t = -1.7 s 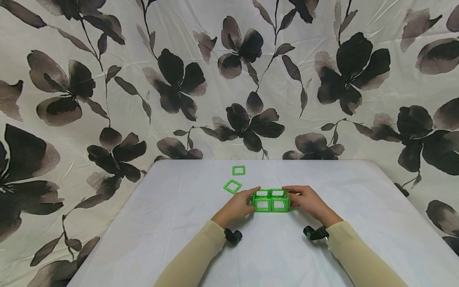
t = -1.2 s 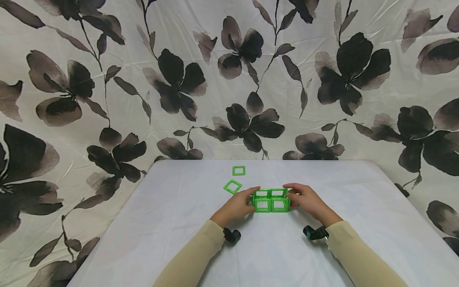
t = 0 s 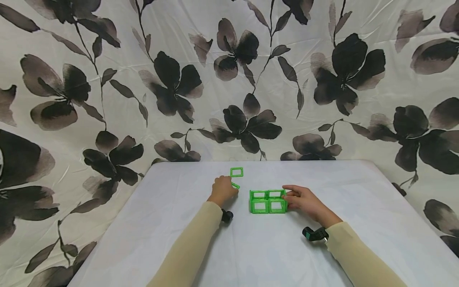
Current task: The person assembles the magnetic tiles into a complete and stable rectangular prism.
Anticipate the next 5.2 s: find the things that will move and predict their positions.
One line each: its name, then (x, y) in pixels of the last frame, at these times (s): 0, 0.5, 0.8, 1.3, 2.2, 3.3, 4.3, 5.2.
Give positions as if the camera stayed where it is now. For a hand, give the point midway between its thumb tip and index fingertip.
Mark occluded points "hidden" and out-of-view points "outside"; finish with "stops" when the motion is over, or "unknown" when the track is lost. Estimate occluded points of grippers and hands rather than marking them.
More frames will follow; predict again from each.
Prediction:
green square magnetic tile: (232, 187) (232, 187) (231, 187) (233, 186) (243, 183) (262, 189) (273, 193) (275, 194)
left hand: (227, 186) (227, 188) (226, 188) (229, 185) (238, 181) (257, 188) (268, 193) (270, 194)

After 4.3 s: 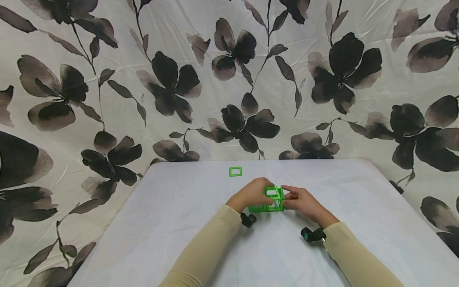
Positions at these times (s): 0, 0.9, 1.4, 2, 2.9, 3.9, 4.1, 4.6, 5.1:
left hand: (266, 192) (269, 193) (269, 193) (269, 193) (261, 182) (242, 168) (239, 168) (232, 171) (231, 170)

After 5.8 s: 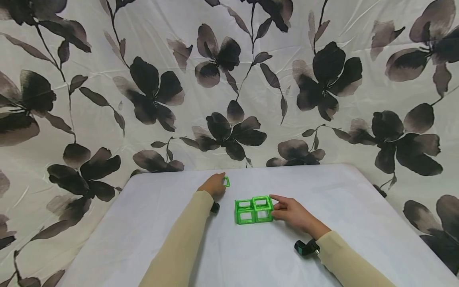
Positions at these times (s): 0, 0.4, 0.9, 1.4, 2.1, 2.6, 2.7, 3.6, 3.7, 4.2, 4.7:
green square magnetic tile: (224, 182) (223, 184) (221, 187) (221, 190) (221, 193) (221, 193) (222, 192) (232, 197) (233, 198) (239, 203) (242, 204)
left hand: (217, 180) (216, 185) (214, 189) (214, 192) (215, 194) (215, 193) (216, 193) (225, 198) (227, 199) (232, 202) (236, 204)

